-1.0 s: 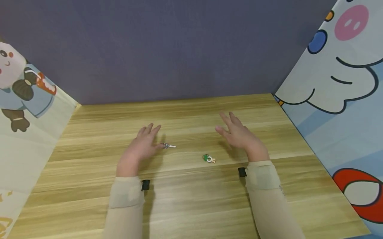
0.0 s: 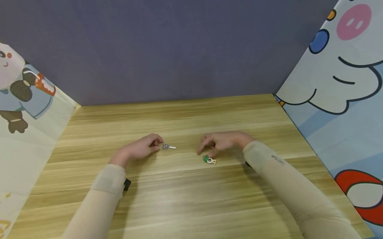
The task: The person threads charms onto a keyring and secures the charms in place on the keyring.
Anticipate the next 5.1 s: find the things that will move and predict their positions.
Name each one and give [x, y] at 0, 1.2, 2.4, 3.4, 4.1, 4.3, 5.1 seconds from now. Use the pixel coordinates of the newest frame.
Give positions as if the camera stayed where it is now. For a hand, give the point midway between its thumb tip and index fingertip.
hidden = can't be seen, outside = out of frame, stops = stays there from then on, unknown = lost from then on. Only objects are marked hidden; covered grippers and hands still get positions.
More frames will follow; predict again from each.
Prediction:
silver key with small ring: [167, 147] [167, 147] [165, 147] [170, 141] [175, 141] [179, 143] [183, 145]
green and white keychain charm: [209, 160] [208, 161] [208, 161] [216, 136] [209, 136] [207, 137] [202, 138]
left hand: [161, 147] [162, 148] [161, 148] [168, 139] [175, 139] [178, 140] [183, 143]
right hand: [204, 157] [206, 161] [206, 159] [207, 130] [196, 130] [193, 131] [189, 142]

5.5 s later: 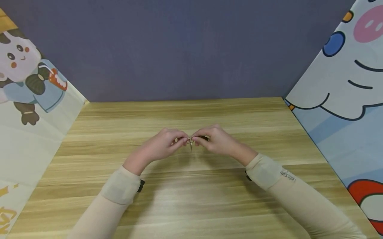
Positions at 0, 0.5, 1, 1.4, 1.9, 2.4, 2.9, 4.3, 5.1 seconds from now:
silver key with small ring: [191, 145] [187, 142] [188, 140] [186, 142] [191, 139] [192, 137] [192, 135] [195, 133] [196, 129]
green and white keychain charm: [205, 138] [205, 138] [205, 137] [205, 137] [207, 136] [208, 139] [208, 142] hidden [214, 139]
left hand: [190, 142] [189, 140] [190, 141] [188, 140] [190, 138] [192, 136] [191, 134] [195, 132] [195, 127]
right hand: [193, 141] [191, 142] [190, 140] [192, 138] [194, 138] [196, 134] [197, 131] [198, 130] [201, 126]

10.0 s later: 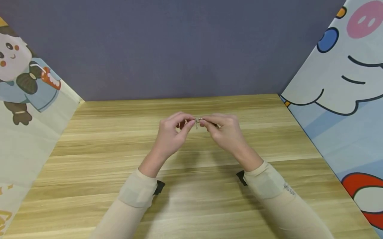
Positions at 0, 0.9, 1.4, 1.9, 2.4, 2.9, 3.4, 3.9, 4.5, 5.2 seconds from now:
silver key with small ring: [197, 124] [195, 124] [194, 123] [194, 123] [195, 124] [194, 125] [189, 130] [179, 138] [181, 156] [182, 165]
green and white keychain charm: hidden hidden hidden [213, 139] [213, 139] [213, 135] [212, 130] [210, 139] [207, 155] [205, 162]
left hand: [196, 122] [195, 122] [193, 121] [193, 121] [193, 123] [193, 124] [190, 133] [186, 141] [184, 162] [184, 169]
right hand: [201, 121] [200, 121] [200, 121] [200, 122] [200, 121] [201, 121] [202, 129] [203, 141] [204, 157] [202, 166]

